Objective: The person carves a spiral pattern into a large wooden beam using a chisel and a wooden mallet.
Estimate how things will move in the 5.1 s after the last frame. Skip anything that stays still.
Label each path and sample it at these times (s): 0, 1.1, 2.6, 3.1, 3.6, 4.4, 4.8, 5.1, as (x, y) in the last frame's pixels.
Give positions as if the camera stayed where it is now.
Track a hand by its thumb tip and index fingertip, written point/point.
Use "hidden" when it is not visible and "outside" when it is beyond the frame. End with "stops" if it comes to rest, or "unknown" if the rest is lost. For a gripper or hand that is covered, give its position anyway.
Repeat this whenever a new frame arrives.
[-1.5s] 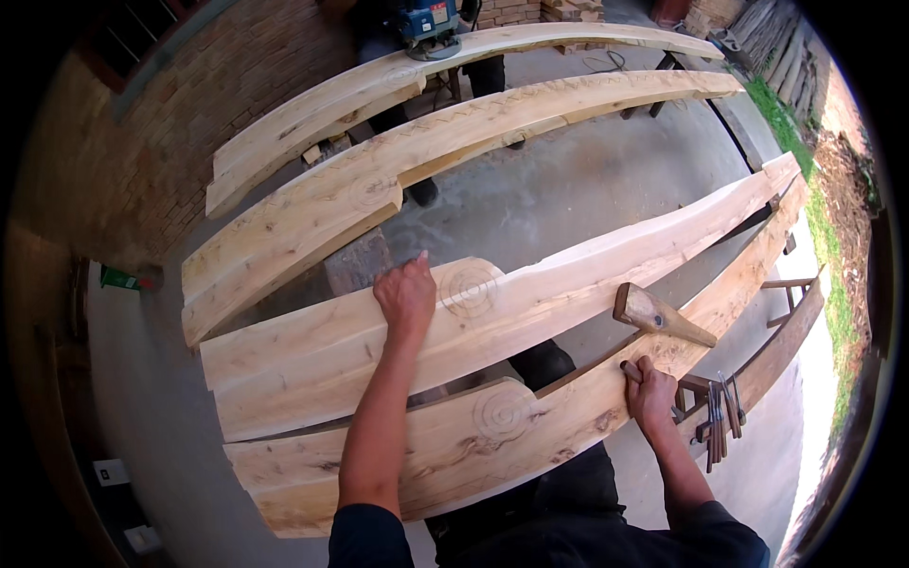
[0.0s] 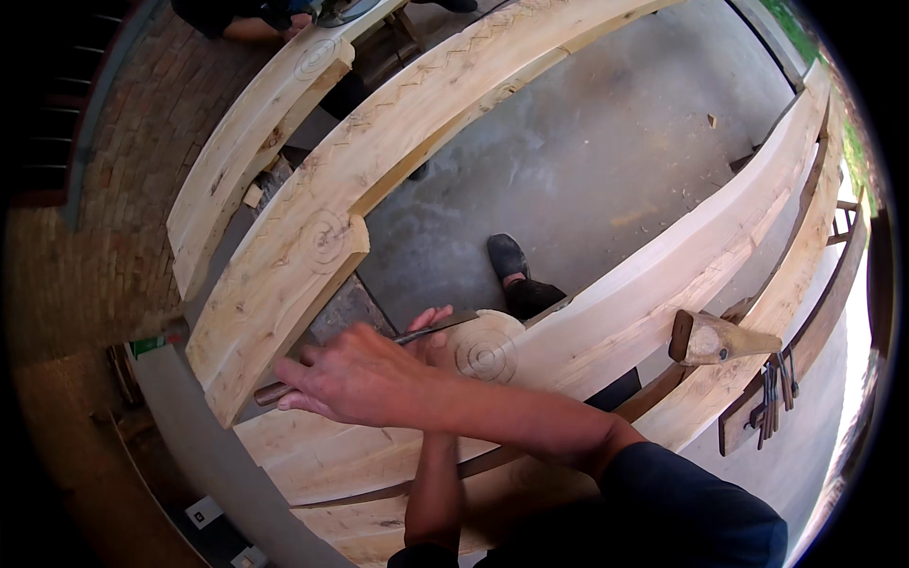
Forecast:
long wooden-handled chisel: (372, 349) (381, 352) (301, 341) hidden hidden (370, 379) (372, 373) (365, 372)
left hand: (439, 334)/(415, 309) (418, 330)/(442, 321) (467, 320)/(440, 306) (460, 327)/(449, 318) (439, 324)/(435, 316) (432, 337)/(423, 339) stops
right hand: (293, 409)/(307, 376) (291, 416)/(315, 382) (234, 429)/(289, 375) (228, 500)/(247, 432) (194, 414)/(232, 355) (332, 399)/(336, 382) (322, 393)/(332, 374) (313, 395)/(327, 374)

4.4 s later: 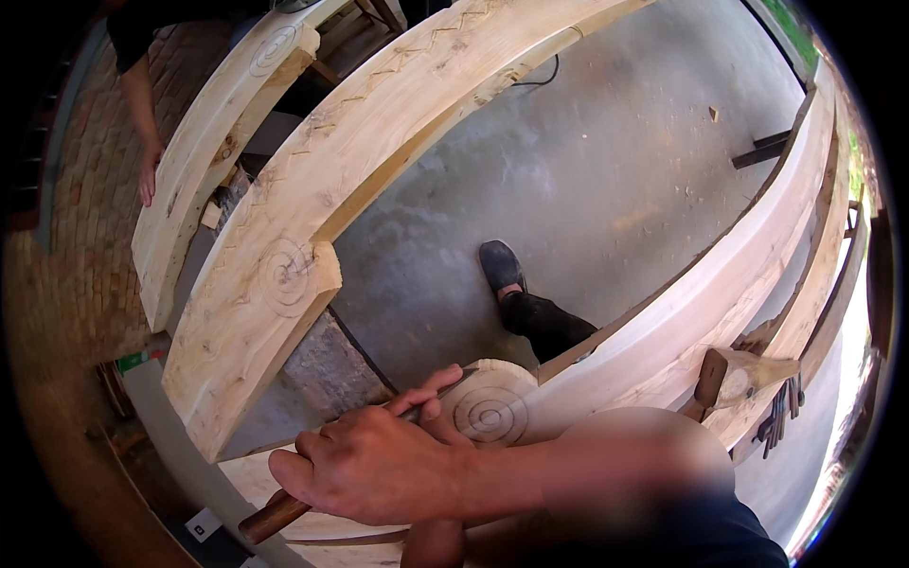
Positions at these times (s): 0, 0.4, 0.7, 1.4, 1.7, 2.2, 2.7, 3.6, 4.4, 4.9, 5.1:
long wooden-handled chisel: (355, 452) (356, 448) (348, 449) (361, 431) (351, 460) (372, 416) (385, 500) (385, 328) (405, 310) (379, 322) (405, 307)
left hand: (426, 400)/(415, 390) (426, 395)/(416, 390) (422, 397)/(415, 390) (435, 363)/(450, 366) (432, 403)/(421, 389) (439, 371)/(433, 365) (460, 417)/(455, 390) (440, 333)/(440, 318) (458, 323)/(444, 309) (431, 327)/(424, 318) (455, 316)/(445, 311)
right hand: (314, 477)/(315, 460) (300, 478)/(308, 456) (290, 480)/(303, 456) (292, 455)/(341, 438) (278, 495)/(323, 472) (290, 442)/(332, 424) (344, 541)/(360, 515) (719, 384)/(756, 335) (715, 376)/(752, 333) stops

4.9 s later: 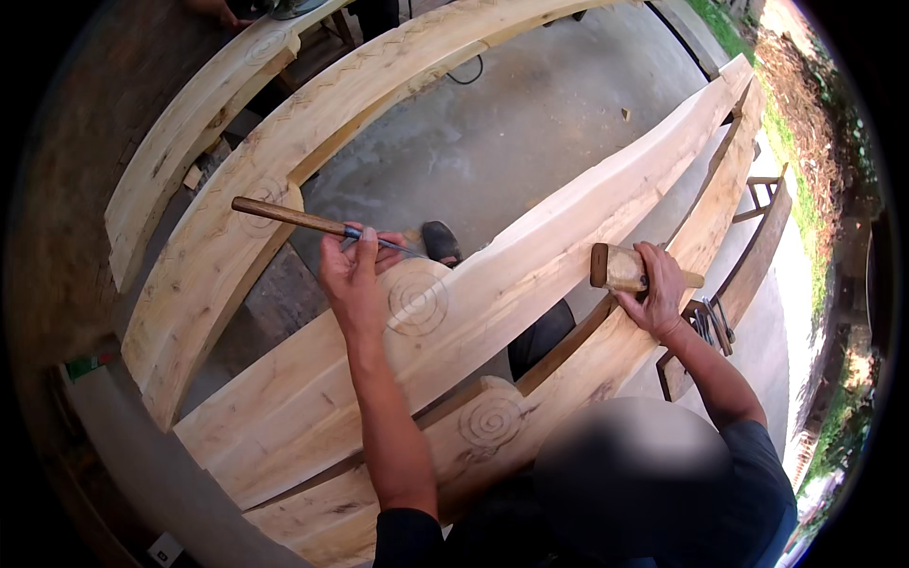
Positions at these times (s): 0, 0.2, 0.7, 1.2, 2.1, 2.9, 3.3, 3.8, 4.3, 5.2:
long wooden-handled chisel: (332, 227) (352, 218) (356, 216) (358, 216) (357, 214) (354, 217) (356, 212) (359, 215) (362, 210) (339, 227)
wooden mallet: (638, 271) (640, 270) (639, 271) (636, 271) (311, 83) (292, 104) (288, 95) (324, 87) (299, 72) (330, 102)
left hand: (370, 227)/(365, 226) (387, 222)/(379, 223) (395, 225)/(387, 223) (398, 226)/(390, 224) (398, 224)/(391, 224) (399, 227)/(391, 227) (403, 227)/(394, 226) (402, 228)/(395, 226) (408, 229)/(401, 226) (379, 232)/(366, 224)
right hand: (616, 289)/(639, 244) (615, 287)/(637, 243) (618, 287)/(639, 242) (617, 288)/(639, 244) (308, 117)/(298, 80) (298, 131)/(263, 135) (288, 115)/(259, 125) (305, 106)/(267, 114) (284, 104)/(261, 106) (302, 124)/(258, 109)

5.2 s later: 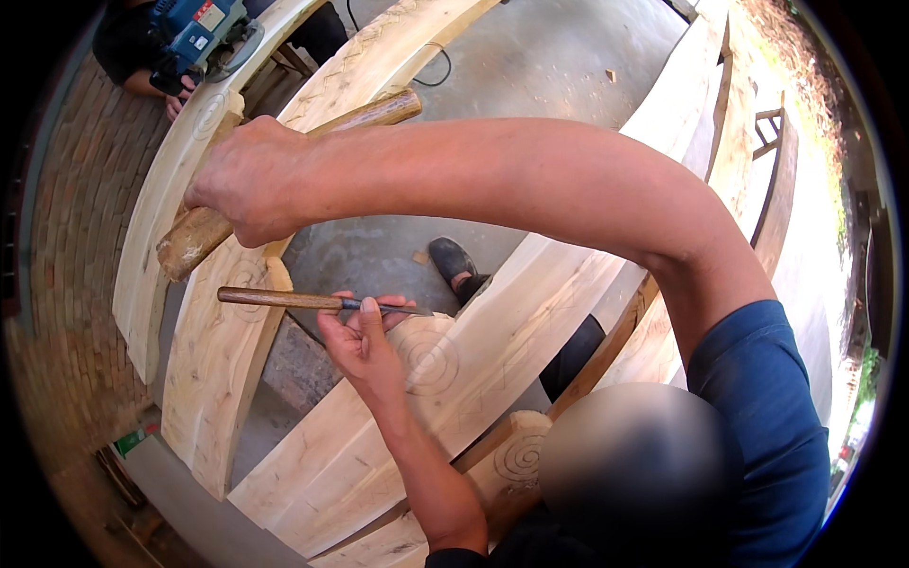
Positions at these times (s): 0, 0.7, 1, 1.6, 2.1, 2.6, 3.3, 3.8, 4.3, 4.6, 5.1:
long wooden-handled chisel: (327, 302) (337, 286) (336, 281) (335, 281) (334, 276) (338, 272) (340, 277) (342, 277) (346, 272) (344, 266) (345, 278)
wooden mallet: (273, 177) (273, 180) (255, 161) (223, 172) (232, 190) (209, 170) (195, 171) (231, 183) (208, 167) (239, 173) (214, 136)
left hand: (369, 298)/(354, 290) (383, 290)/(369, 282) (387, 288)/(371, 279) (386, 287)/(371, 279) (387, 287)/(373, 279) (390, 287)/(376, 277) (393, 288)/(378, 279) (395, 288)/(381, 279) (398, 287)/(384, 279) (399, 286)/(387, 277) (399, 287)/(391, 282)
right hand: (250, 214)/(204, 207) (258, 201)/(217, 195) (233, 193)/(203, 184) (214, 193)/(203, 182) (250, 199)/(225, 200) (229, 188)/(202, 184) (209, 195)/(183, 182) (237, 188)/(205, 198) (215, 176)/(195, 179) (255, 166)/(236, 172) (207, 159)/(175, 144)

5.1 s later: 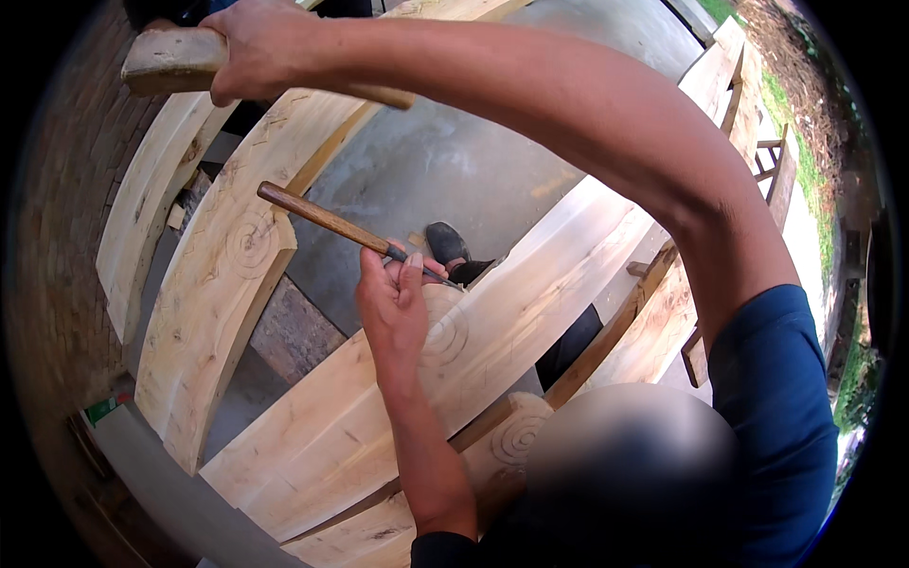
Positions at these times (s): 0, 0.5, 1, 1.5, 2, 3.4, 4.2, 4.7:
long wooden-handled chisel: (359, 237) (359, 235) (362, 231) (328, 268) (345, 256) (375, 216) (362, 221) (364, 224)
wooden mallet: (249, 71) (267, 83) (290, 62) (514, 158) (520, 184) (508, 161) (268, 101) (269, 90)
left hand: (414, 253)/(406, 247) (419, 254)/(410, 247) (420, 253)/(413, 249) (377, 258)/(364, 251) (385, 258)/(376, 253) (414, 239)/(409, 236) stops
right hand: (238, 92)/(203, 74) (261, 97)/(229, 91) (271, 82)/(238, 71) (499, 163)/(473, 119) (498, 204)/(481, 154) (484, 169)/(467, 134) (290, 114)/(252, 118) (268, 106)/(232, 102)

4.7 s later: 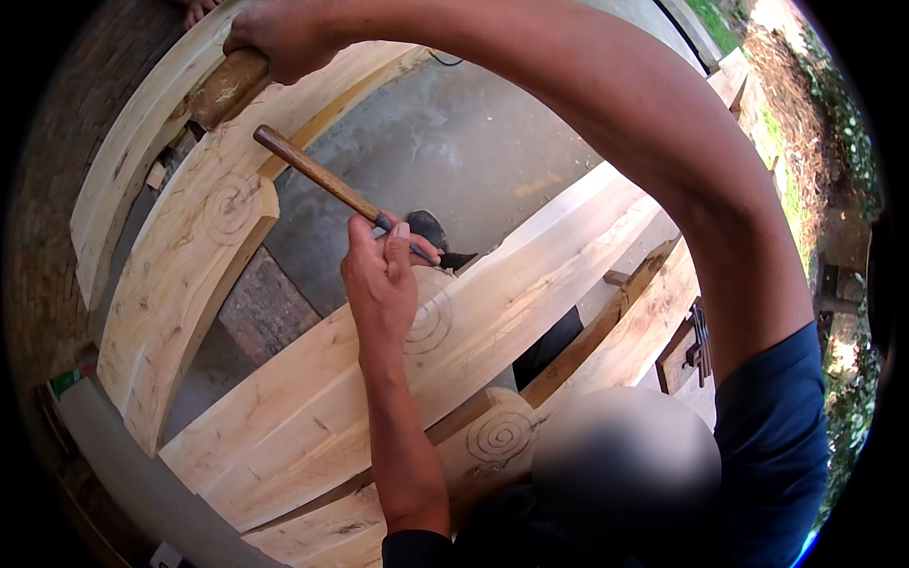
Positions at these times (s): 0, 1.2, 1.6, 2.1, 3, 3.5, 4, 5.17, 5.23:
long wooden-handled chisel: (351, 199) (362, 192) (361, 192) (348, 202) (358, 190) (367, 190) (303, 237) (538, 204) (537, 206)
wooden mallet: (271, 53) (322, 56) (319, 32) (350, 55) (294, 10) (331, 32) (525, 84) (623, 177) (623, 176)
left hand: (402, 222)/(397, 223) (409, 229)/(407, 231) (409, 228)/(407, 228) (395, 223)/(398, 224) (403, 222)/(407, 225) (410, 223)/(410, 228) (353, 238)/(356, 236) (537, 212)/(537, 194) (536, 213)/(536, 195)
right hand: (268, 68)/(232, 60) (313, 34)/(293, 31) (331, 34)/(307, 31) (355, 65)/(300, 38) (310, 37)/(280, 24) (338, 32)/(315, 23) (493, 95)/(498, 64) (605, 169)/(605, 164) (605, 169)/(605, 163)

